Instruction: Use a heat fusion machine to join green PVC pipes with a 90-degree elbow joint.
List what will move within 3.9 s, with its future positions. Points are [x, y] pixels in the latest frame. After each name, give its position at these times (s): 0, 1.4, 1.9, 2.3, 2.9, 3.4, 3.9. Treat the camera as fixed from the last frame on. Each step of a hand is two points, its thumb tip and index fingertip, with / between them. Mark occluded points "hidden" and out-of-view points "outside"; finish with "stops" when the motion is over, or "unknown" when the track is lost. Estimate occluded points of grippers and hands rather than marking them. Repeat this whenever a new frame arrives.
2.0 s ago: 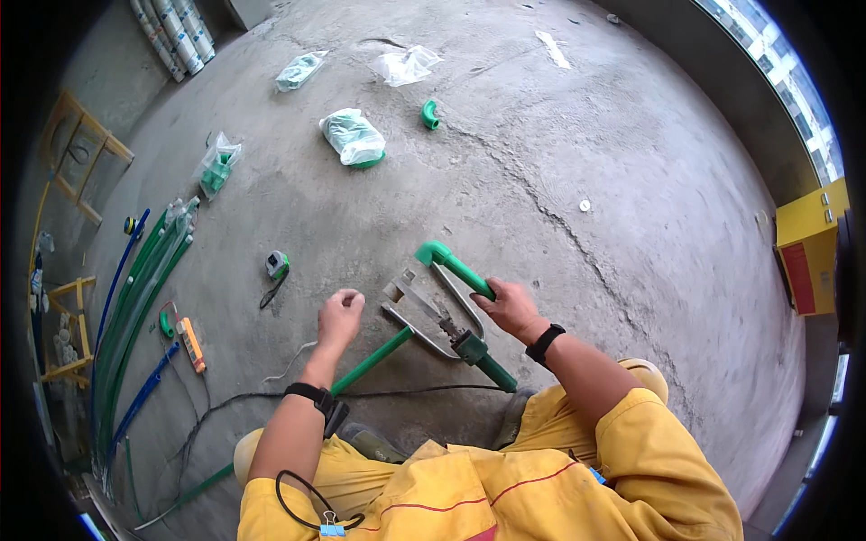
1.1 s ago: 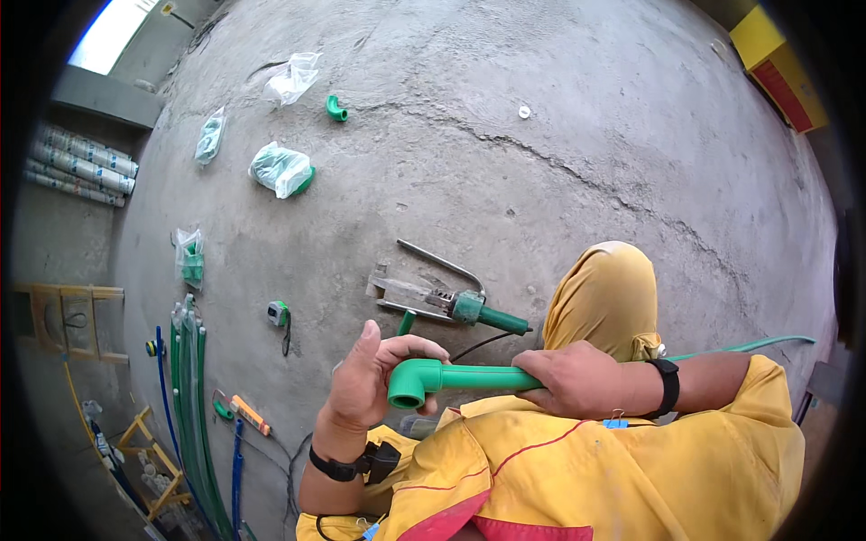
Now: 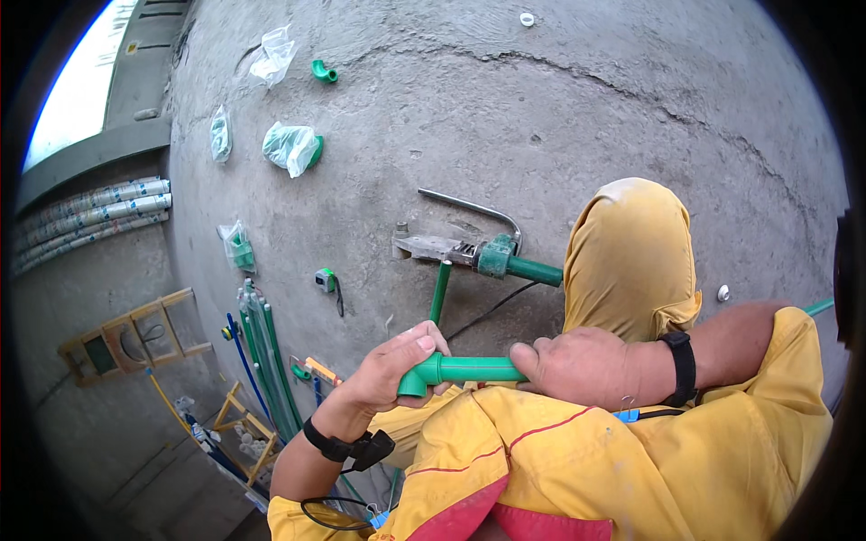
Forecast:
green pipe with elbow fitting: [484, 369] [521, 333] [518, 350] [520, 343] [532, 317] [538, 308] [545, 305]
left hand: [430, 337]/[446, 359] [452, 342]/[450, 323] [454, 368]/[449, 346] [454, 353]/[449, 335] [427, 281]/[461, 266] [439, 261]/[483, 253] [459, 279]/[479, 252]
right hand: [533, 385]/[540, 365] [582, 356]/[602, 333] [580, 370]/[594, 342] [582, 364]/[593, 338] [579, 338]/[591, 313] [590, 333]/[594, 306] [589, 323]/[589, 298]

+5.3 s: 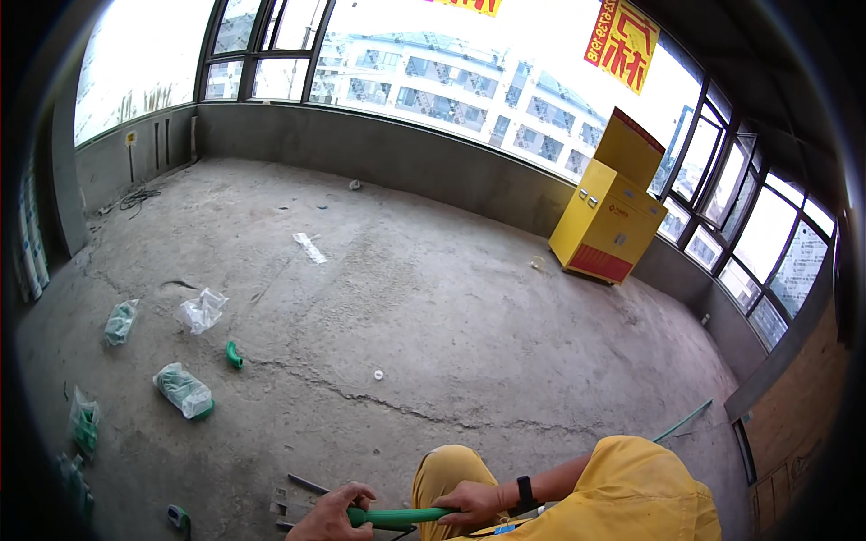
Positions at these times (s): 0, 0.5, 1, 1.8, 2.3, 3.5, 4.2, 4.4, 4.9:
green pipe with elbow fitting: [413, 515] [413, 516] [416, 516] [409, 516] [410, 516] [389, 483] [365, 484] [366, 478] [374, 488]
left hand: [376, 528]/[371, 498] [374, 533]/[369, 502] [373, 523]/[362, 499] [343, 501]/[371, 500] [345, 496]/[374, 497] outside outside outside outside
right hand: [442, 524]/[438, 515] [443, 524]/[438, 515] [444, 524]/[439, 515] [446, 523]/[436, 514] [448, 523]/[437, 514] [320, 478]/[317, 480] [286, 480]/[295, 476] [283, 470]/[294, 473] [289, 479]/[299, 484]

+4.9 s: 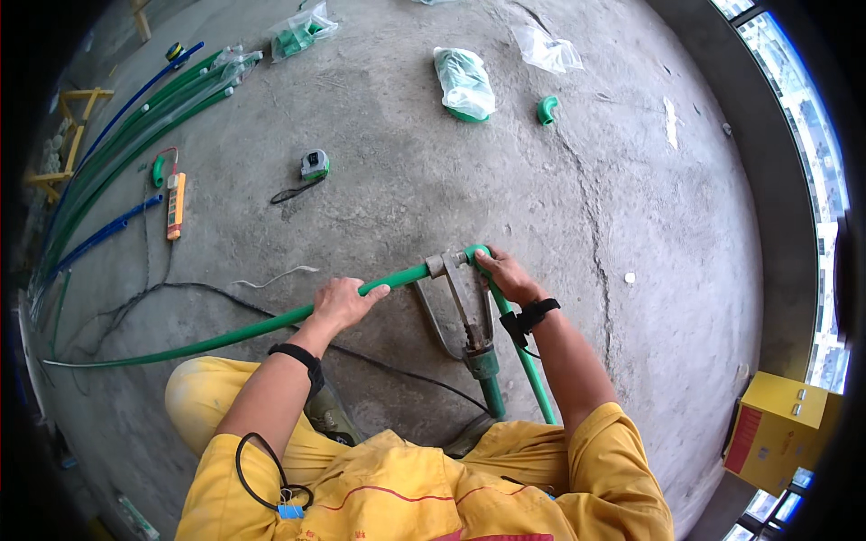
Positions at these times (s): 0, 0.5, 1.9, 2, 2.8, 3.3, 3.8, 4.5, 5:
green pipe with elbow fitting: [522, 349] [526, 349] [522, 368] [521, 368] [523, 371] [524, 366] [528, 361] [634, 344] [708, 415]
long plain green pipe: [257, 329] [262, 330] [272, 354] [272, 355] [279, 357] [279, 354] [274, 355] [211, 320] [183, 510]
heat fusion machine with metal stand: [475, 335] [475, 335] [472, 353] [471, 353] [465, 360] [464, 363] [467, 373] [608, 336] hidden
left hand: [388, 289]/[359, 300] [391, 291]/[361, 305] [396, 317]/[366, 326] [397, 317]/[366, 327] [402, 316]/[370, 328] [402, 315]/[372, 324] [406, 318]/[373, 327] [413, 259]/[353, 268] [475, 442]/[366, 423]
right hand: [475, 252]/[473, 263] [472, 243]/[468, 256] [482, 254]/[480, 272] [482, 254]/[480, 272] [484, 256]/[483, 271] [489, 259]/[484, 272] [494, 275]/[488, 288] [598, 170]/[568, 207] [725, 333]/[680, 295]

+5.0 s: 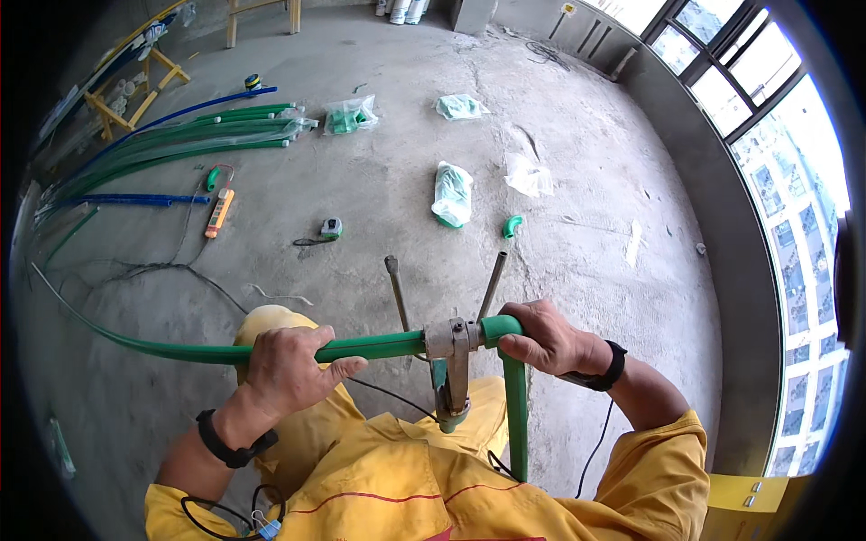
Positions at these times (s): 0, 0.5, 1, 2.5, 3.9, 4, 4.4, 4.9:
green pipe with elbow fitting: [517, 406] [543, 380] [542, 378] [533, 390] [531, 390] stops
long plain green pipe: [210, 354] [266, 352] stops
heat fusion machine with metal stand: [451, 372] [488, 347] [486, 346] [469, 325] [477, 346] [478, 346] [477, 347] [470, 338]
left hand: [367, 361]/[322, 351] [405, 362]/[366, 349] [409, 363]/[367, 352] [418, 362]/[362, 357] [410, 365]/[354, 363] [411, 363]/[356, 364] [409, 358]/[346, 365] [413, 366]/[357, 358]
right hand: [505, 341]/[501, 332] [538, 332]/[526, 329] [535, 334]/[527, 328] [537, 336]/[527, 331] [523, 337]/[517, 331] stops

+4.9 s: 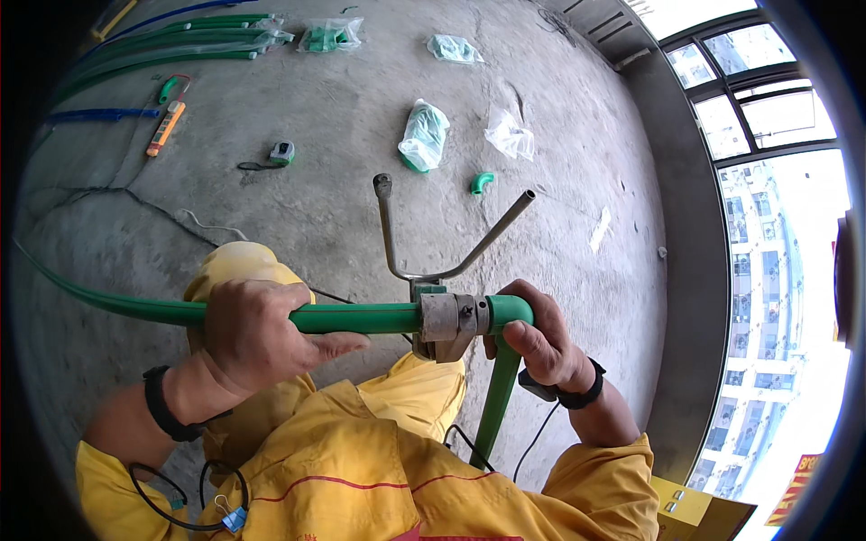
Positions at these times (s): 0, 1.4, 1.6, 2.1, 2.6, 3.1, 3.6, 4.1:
long plain green pipe: [173, 312] [162, 315] [160, 312] [142, 316] [162, 324] [174, 314] [165, 311] [162, 311]
left hand: [361, 346]/[289, 327] [356, 338]/[285, 316] [350, 336]/[284, 314] [336, 332]/[270, 314] [359, 332]/[296, 317] [372, 335]/[307, 317] [367, 333]/[304, 313] [363, 332]/[301, 311]
right hand: [514, 329]/[491, 317] [500, 324]/[483, 318] [491, 322]/[478, 318] [485, 325]/[470, 315] [503, 313]/[485, 314] [509, 318]/[488, 312] [504, 314]/[488, 314] [498, 314]/[484, 317]

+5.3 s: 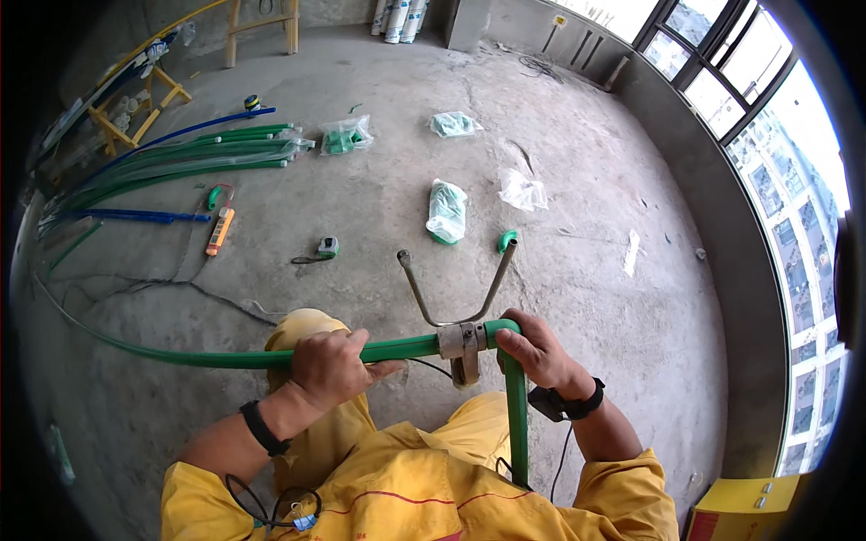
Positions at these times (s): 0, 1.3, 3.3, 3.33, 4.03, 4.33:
green pipe with elbow fitting: [517, 408] [502, 375] [505, 420] [503, 420] [490, 386] [488, 385]
long plain green pipe: [237, 360] [179, 371] [260, 361] [260, 361] [300, 380] [304, 381]
heat fusion machine with metal stand: [463, 350] [452, 373] [459, 377] [457, 378] [444, 357] [440, 359]
left hand: [399, 367]/[353, 357] [388, 366]/[341, 352] [399, 371]/[369, 369] [396, 372]/[368, 369] [445, 403]/[451, 384] [450, 401]/[455, 387]
right hand: [498, 332]/[491, 339] [485, 329]/[483, 342] [485, 331]/[476, 344] [482, 331]/[475, 344] [451, 296]/[453, 311] [450, 295]/[446, 310]

